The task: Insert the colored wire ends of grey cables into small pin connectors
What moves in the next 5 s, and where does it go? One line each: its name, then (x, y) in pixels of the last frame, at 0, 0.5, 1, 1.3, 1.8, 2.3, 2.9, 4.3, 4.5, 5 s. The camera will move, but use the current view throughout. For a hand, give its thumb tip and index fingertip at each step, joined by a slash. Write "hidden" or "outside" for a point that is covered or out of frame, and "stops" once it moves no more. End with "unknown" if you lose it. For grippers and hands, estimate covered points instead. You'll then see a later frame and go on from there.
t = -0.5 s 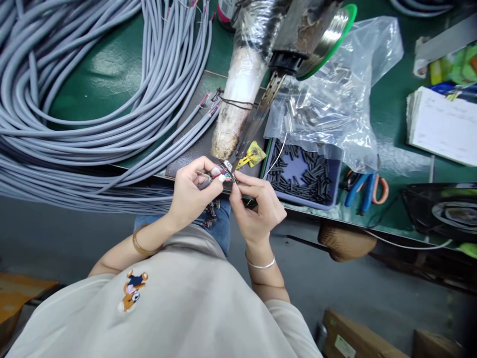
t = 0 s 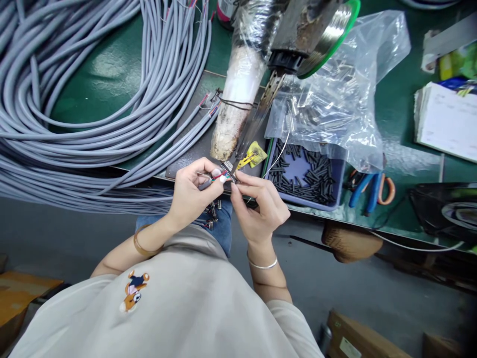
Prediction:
grey cable with metal pin connector: (227, 174) (227, 174) (228, 174) (228, 174) (226, 173) (229, 180) (230, 175) (224, 186) stops
thin silver solder wire: (279, 157) (279, 157) (279, 157) (280, 157) (280, 155) (289, 185) (280, 159) (276, 161) (277, 159) (275, 157)
left hand: (227, 182)/(218, 181) (230, 183)/(219, 181) (230, 183)/(220, 182) (230, 181)/(219, 181) (231, 179)/(219, 179) (225, 188)/(216, 188) (228, 179)/(219, 181) (223, 195)/(225, 196) (222, 200)/(230, 194) (222, 196)/(218, 197)
right hand: (233, 186)/(233, 191) (233, 185)/(233, 191) (232, 186)/(233, 192) (234, 186)/(233, 191) (234, 184)/(233, 187) (287, 213)/(290, 200) (238, 188)/(239, 191) (234, 191)/(236, 197) stops

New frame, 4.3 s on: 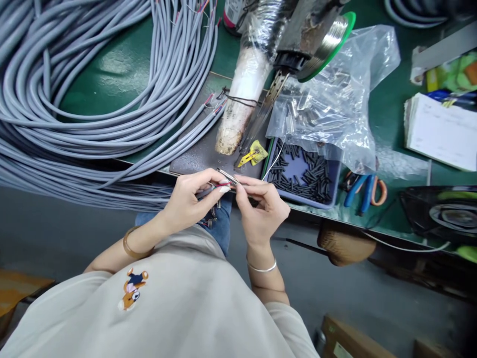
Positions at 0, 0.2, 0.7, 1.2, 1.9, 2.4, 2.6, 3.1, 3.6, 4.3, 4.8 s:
grey cable with metal pin connector: (227, 180) (227, 180) (226, 179) (226, 175) (229, 178) (229, 168) (230, 167) (231, 167) (230, 169) (231, 167) (233, 176)
left hand: (227, 189)/(228, 190) (225, 194)/(232, 188) (225, 189)/(221, 191) (228, 183)/(219, 182) (230, 188)/(219, 186) (228, 176)/(220, 176) (224, 175)/(220, 176) (227, 176)/(222, 178) (227, 177)/(221, 178) (228, 174)/(223, 177) (233, 181)/(219, 180)
right hand: (236, 186)/(238, 191) (239, 187)/(240, 191) (237, 185)/(239, 189) (237, 183)/(237, 185) (255, 186)/(257, 192) (235, 181)/(236, 185) (238, 180)/(238, 185) (237, 181)/(239, 185) (234, 183)/(236, 190) (234, 178)/(237, 180) (245, 194)/(250, 197)

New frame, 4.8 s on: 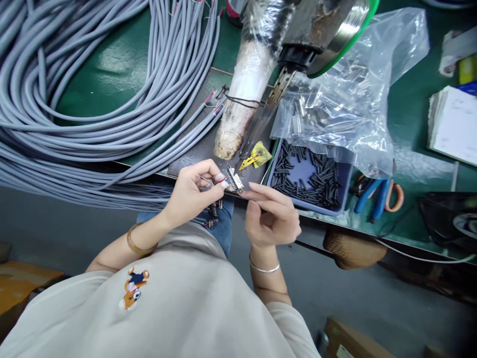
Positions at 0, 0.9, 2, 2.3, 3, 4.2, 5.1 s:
grey cable with metal pin connector: (233, 181) (222, 200) (221, 197) (219, 194) (225, 181) (230, 175) (230, 173)
thin silver solder wire: (277, 162) (270, 191) (271, 178) (272, 181) (278, 167) (279, 161) (276, 160)
left hand: (232, 187)/(217, 185) (221, 207)/(217, 208) (202, 204)/(203, 200) (208, 202)/(204, 199) (224, 188)/(211, 186) (231, 180)/(218, 180) (223, 181)/(222, 184)
right hand: (245, 200)/(249, 204) (262, 209)/(259, 201) (228, 213)/(231, 220) (226, 209)/(225, 215) (235, 195)/(236, 202) (235, 191)/(234, 198) (233, 186)/(234, 191)

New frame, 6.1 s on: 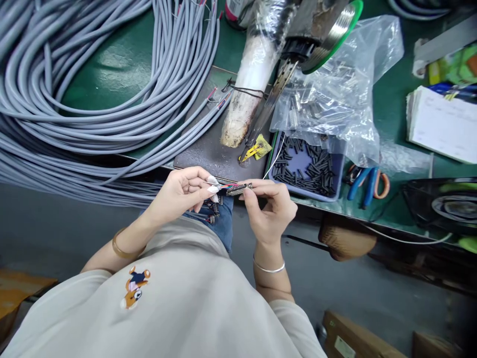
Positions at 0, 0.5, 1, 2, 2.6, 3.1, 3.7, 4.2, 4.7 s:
grey cable with metal pin connector: (234, 188) (236, 186) (238, 209) (238, 193) (225, 204) (234, 191) (230, 176) (234, 164) (234, 161)
thin silver solder wire: (277, 157) (289, 162) (285, 176) (273, 158) (268, 162) (280, 162) (272, 155) (276, 150) (276, 147)
left hand: (221, 191)/(213, 188) (222, 197)/(220, 191) (222, 209)/(226, 205) (236, 196)/(230, 198) (225, 208)/(227, 190) (234, 190)/(230, 191) (231, 183)/(226, 183) (232, 170)/(232, 174) (234, 166)/(232, 170)
right hand: (243, 190)/(248, 196) (271, 196)/(271, 198) (249, 205)/(247, 211) (248, 184)/(243, 188) (229, 202)/(224, 205) (274, 194)/(276, 179) (242, 184)/(242, 187) (243, 178)/(244, 181) (244, 176)/(242, 183)

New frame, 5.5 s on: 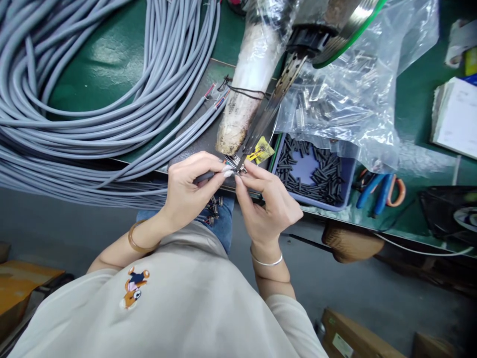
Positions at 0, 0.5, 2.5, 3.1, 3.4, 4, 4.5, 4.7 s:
grey cable with colored wire ends: hidden hidden (182, 103) (224, 196) (229, 196) (230, 198) (223, 198) (223, 199)
thin silver solder wire: (270, 144) (262, 143) (306, 214) (267, 178) (268, 174) (268, 170) (262, 168) (261, 169)
left hand: (232, 172)/(230, 176) (231, 173)/(231, 176) (191, 105)/(184, 107) (231, 208)/(226, 194) (231, 208)/(228, 198) (229, 200)/(229, 204) (226, 204)/(222, 208) (226, 205)/(223, 208)
right hand: (238, 180)/(237, 183) (238, 178)/(238, 179) (322, 305)/(284, 250) (249, 207)/(239, 204) (254, 203)/(247, 199) (256, 197)/(248, 196) (237, 195)/(235, 201) (236, 195)/(235, 199)

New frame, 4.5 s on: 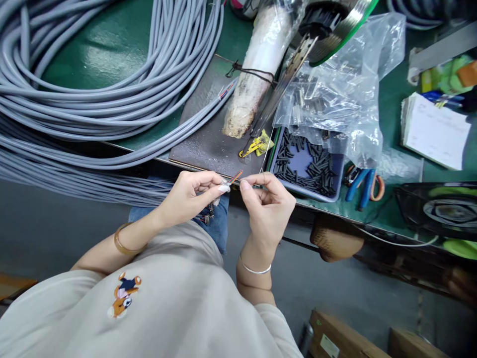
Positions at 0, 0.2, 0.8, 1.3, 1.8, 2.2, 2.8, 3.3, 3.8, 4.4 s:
grey cable with colored wire ends: (227, 185) (226, 186) (227, 189) (227, 187) (228, 188) (227, 188) (227, 189) (227, 190) (228, 191) (229, 196)
left hand: (231, 190)/(225, 196) (230, 191)/(226, 195) (230, 193)/(228, 198) (228, 192)/(227, 195) (228, 192)/(227, 196) (231, 191)/(225, 198) (230, 193)/(225, 198) (230, 194)/(225, 199) (228, 193)/(229, 193) (231, 201)/(233, 198)
right hand: (241, 181)/(239, 189) (240, 182)/(238, 187) (235, 184)/(238, 190) (237, 183)/(236, 188) (233, 185)/(235, 189) (235, 186)/(234, 191) (235, 185)/(233, 187) (236, 187)/(237, 193) (236, 190)/(235, 191) (237, 192)/(237, 197)

